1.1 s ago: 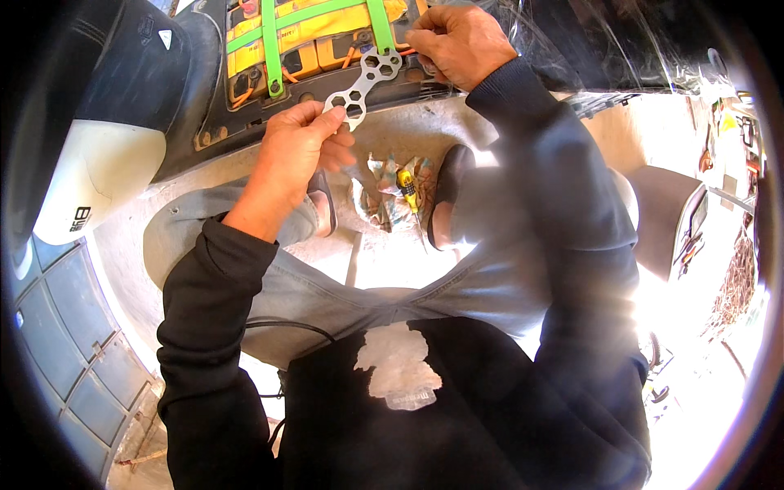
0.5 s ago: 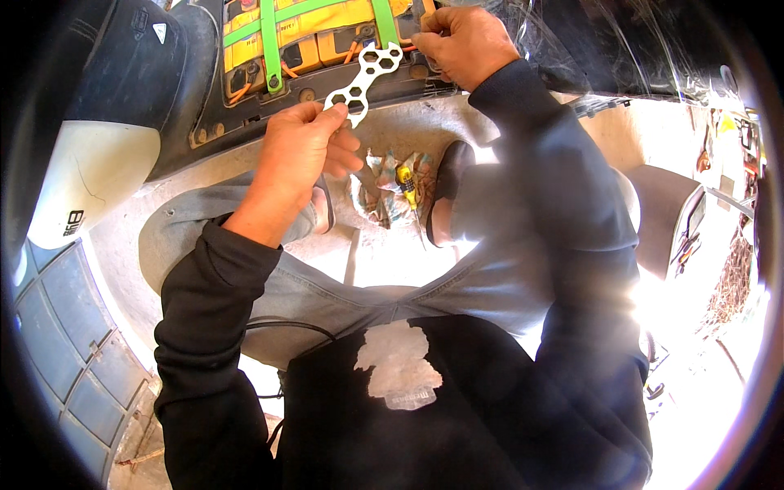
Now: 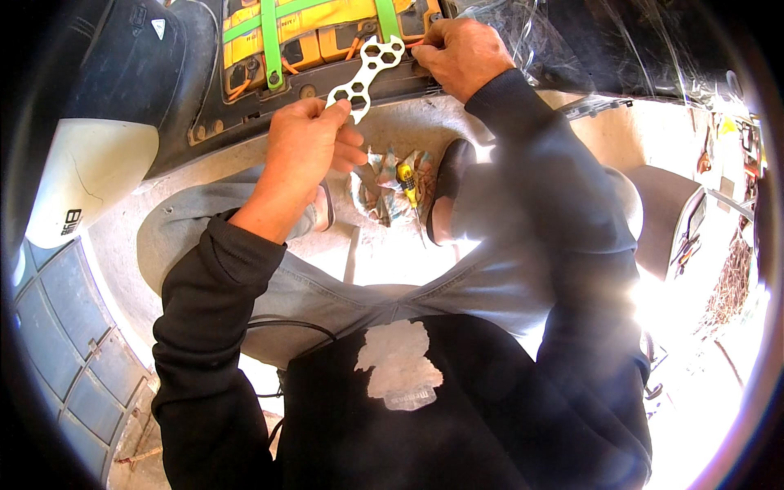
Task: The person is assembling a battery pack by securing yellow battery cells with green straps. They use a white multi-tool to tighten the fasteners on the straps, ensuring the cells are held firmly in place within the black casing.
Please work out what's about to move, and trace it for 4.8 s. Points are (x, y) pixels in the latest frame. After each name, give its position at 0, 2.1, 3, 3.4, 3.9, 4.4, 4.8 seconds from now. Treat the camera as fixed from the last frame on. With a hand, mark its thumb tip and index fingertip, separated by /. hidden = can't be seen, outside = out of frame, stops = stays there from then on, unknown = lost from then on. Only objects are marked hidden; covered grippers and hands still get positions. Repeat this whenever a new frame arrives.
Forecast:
flat multi-hole wrench: (365, 76) (386, 85) (365, 79) (361, 76) (378, 79) (399, 104) (405, 89)
left hand: (349, 99)/(349, 121) (388, 113)/(393, 138) (350, 100)/(346, 126) (337, 98)/(319, 99) (361, 112)/(349, 109) (400, 135)/(399, 151) (403, 118)/(408, 138)
right hand: (418, 47)/(432, 43) (407, 52)/(410, 46) (402, 60)/(407, 48) (400, 61)/(409, 53) (408, 57)/(422, 55) (395, 113)/(407, 121) (405, 93)/(412, 109)

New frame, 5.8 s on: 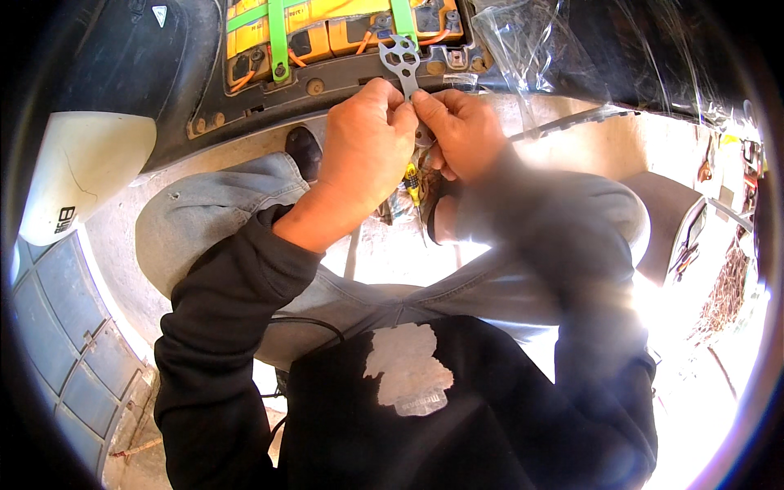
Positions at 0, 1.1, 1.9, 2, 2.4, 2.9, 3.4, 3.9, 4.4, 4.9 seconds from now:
flat multi-hole wrench: (410, 86) (438, 86) (435, 79) (435, 79) (437, 77) (433, 81) (426, 85) (414, 85) (402, 85) (381, 77)
left hand: (409, 105)/(399, 105) (440, 129)/(429, 108) (430, 120)/(428, 76) (429, 116)/(426, 73) (433, 114)/(427, 74) (434, 109)/(425, 71) (417, 107)/(418, 76) (409, 127)/(397, 94) (387, 143)/(370, 104) (346, 122)/(335, 93)
right hand: (418, 98)/(418, 119) (444, 101)/(438, 108) (441, 88)/(451, 95) (442, 87)/(453, 96) (449, 79)/(467, 95) (436, 91)/(451, 109) (433, 86)/(440, 113) (417, 113)/(418, 125) (398, 121)/(402, 126) (356, 135)/(358, 117)

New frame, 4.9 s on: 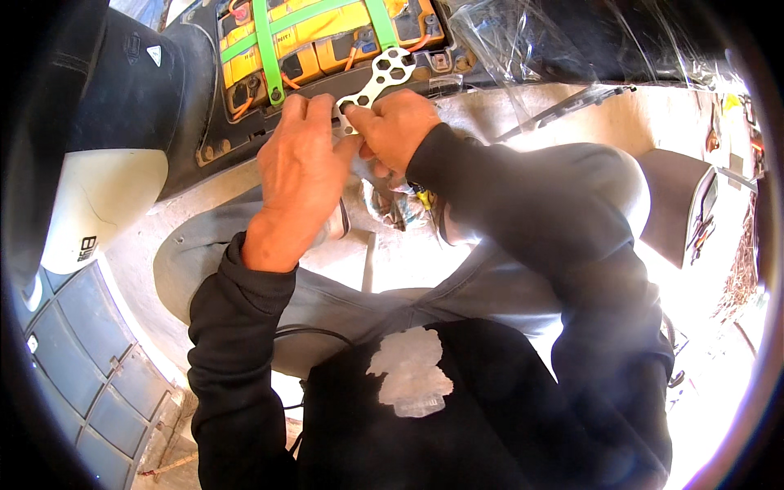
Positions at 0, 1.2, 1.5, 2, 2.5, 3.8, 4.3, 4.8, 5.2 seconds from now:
flat multi-hole wrench: (371, 89) (342, 63) (340, 59) (340, 53) (341, 48) (358, 24) (361, 23) (367, 24) (384, 25)
left hand: (343, 137)/(328, 110) (298, 87)/(285, 84) (299, 75)/(293, 78) (301, 35)/(287, 54) (314, 21)/(292, 44) (324, 0)/outside outside outside outside
right hand: (355, 148)/(356, 130) (351, 202)/(359, 194) (349, 209)/(362, 192) (359, 200)/(362, 200) (364, 199)/(365, 198) (371, 202)/(373, 204) stops

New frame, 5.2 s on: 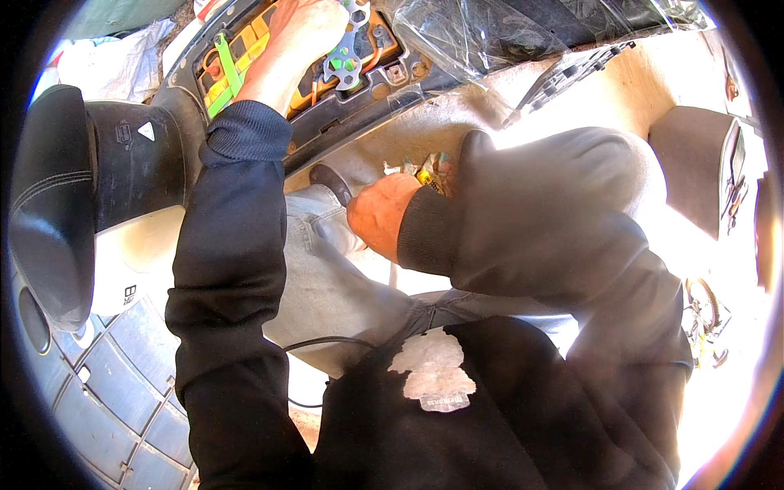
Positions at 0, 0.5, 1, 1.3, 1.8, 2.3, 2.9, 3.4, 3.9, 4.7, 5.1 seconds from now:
flat multi-hole wrench: (348, 42) (359, 51) (353, 55) (353, 70) (355, 68) (326, 59) (316, 78) (313, 101) (358, 114) (391, 86) (399, 76)
left hand: (335, 6)/(348, 5) (374, 10)/(368, 4) (372, 17)/(354, 2) (374, 19)/(354, 2) (365, 27)/outside (351, 15)/(346, 3) (298, 61)/(308, 56) (268, 86)/(278, 87) (346, 159)/(360, 170) (398, 163)/(411, 173) (392, 150)/(385, 123)
right hand: (368, 225)/(371, 223) (370, 223)/(371, 221) (370, 227)/(375, 222) (367, 229)/(371, 222) (368, 226)/(370, 219) (368, 224)/(371, 221) (312, 157)/(338, 138) (342, 112)/(352, 137) (363, 84)/(373, 98) (400, 91)/(404, 92) (418, 85)/(426, 70)

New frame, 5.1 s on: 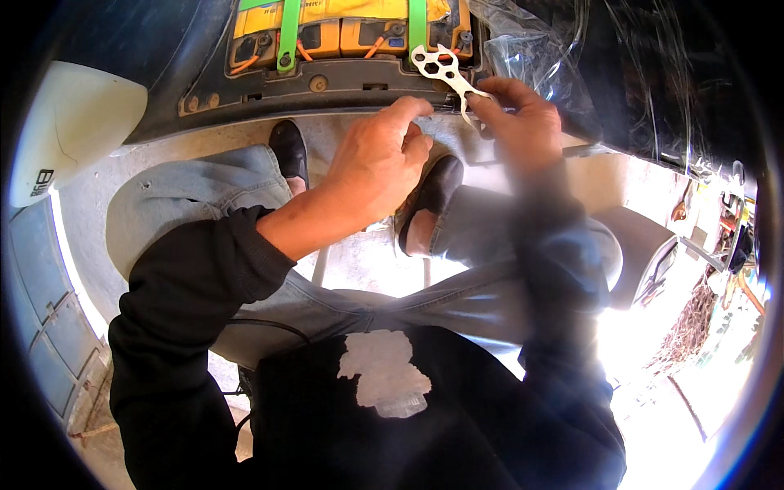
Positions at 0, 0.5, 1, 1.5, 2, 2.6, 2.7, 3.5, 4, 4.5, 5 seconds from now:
flat multi-hole wrench: (458, 82) (457, 78) (458, 74) (457, 77) (456, 79) (447, 91) (446, 91) (437, 93) (439, 95) (433, 94) (425, 96)
left hand: (424, 141)/(426, 113) (420, 129)/(421, 73) (423, 126)/(419, 74) (423, 130)/(419, 76) (419, 123)/(414, 72) (416, 118)/(410, 72) (416, 117)/(411, 71) (403, 112)/(411, 68) (432, 148)/(434, 165) (450, 148)/(454, 168) (431, 140)/(436, 150)
right hand: (476, 99)/(480, 91) (484, 101)/(489, 85) (476, 111)/(489, 80) (476, 117)/(487, 84) (473, 120)/(484, 90) (448, 134)/(461, 96) (448, 133)/(460, 96) (433, 133)/(447, 101) (439, 128)/(452, 98) (433, 120)/(444, 92) (423, 117)/(436, 95)

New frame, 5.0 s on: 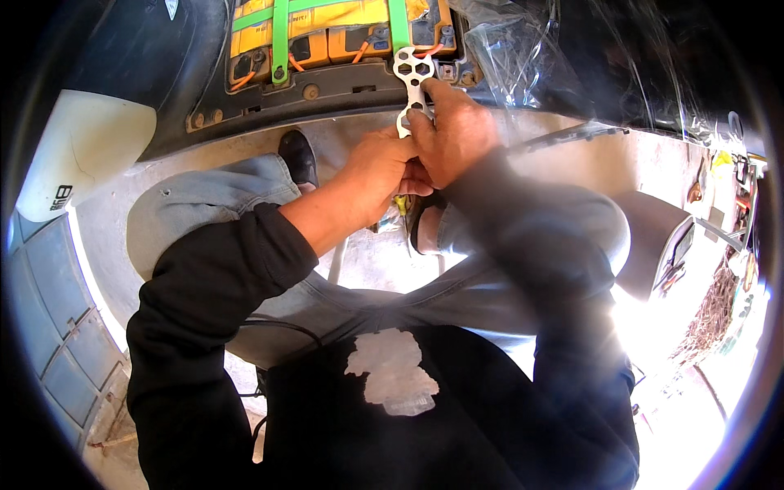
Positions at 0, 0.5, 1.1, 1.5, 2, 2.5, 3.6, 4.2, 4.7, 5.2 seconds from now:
flat multi-hole wrench: (414, 93) (398, 95) (384, 92) (373, 82) (356, 73) (355, 68) (368, 80) (367, 82) (376, 80) (382, 97)
left hand: (425, 136)/(432, 146) (396, 135)/(399, 154) (361, 123)/(359, 147) (338, 98)/(328, 123) (314, 57)/(299, 66) (317, 88)/(298, 72) (328, 83)/(315, 83) (330, 80)/(321, 83) (339, 79)/(330, 82) (350, 109)/(342, 119)
right hand: (414, 114)/(426, 92) (395, 121)/(412, 116) (374, 135)/(395, 99) (366, 173)/(375, 145) (362, 179)/(372, 174) (364, 181)/(370, 172) (423, 91)/(420, 62) (420, 89)/(420, 64) (425, 93)/(427, 66) (434, 88)/(440, 65)

